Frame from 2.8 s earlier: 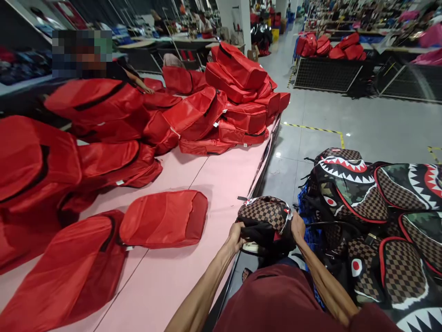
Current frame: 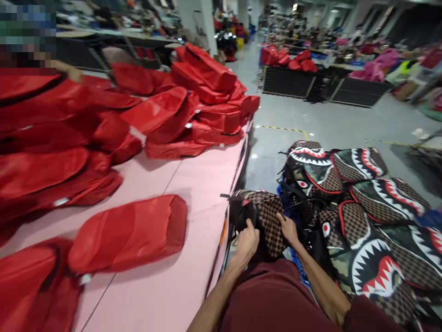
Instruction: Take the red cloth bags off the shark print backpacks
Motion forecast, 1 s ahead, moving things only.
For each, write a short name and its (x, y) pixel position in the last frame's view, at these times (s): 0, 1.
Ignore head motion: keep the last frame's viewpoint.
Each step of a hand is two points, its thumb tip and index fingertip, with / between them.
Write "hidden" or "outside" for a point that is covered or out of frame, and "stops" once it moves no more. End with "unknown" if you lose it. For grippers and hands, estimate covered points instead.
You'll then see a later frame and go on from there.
shark print backpack with red cloth lining: (261, 223) outside
left hand: (255, 232)/(252, 226) (266, 250)/(259, 230)

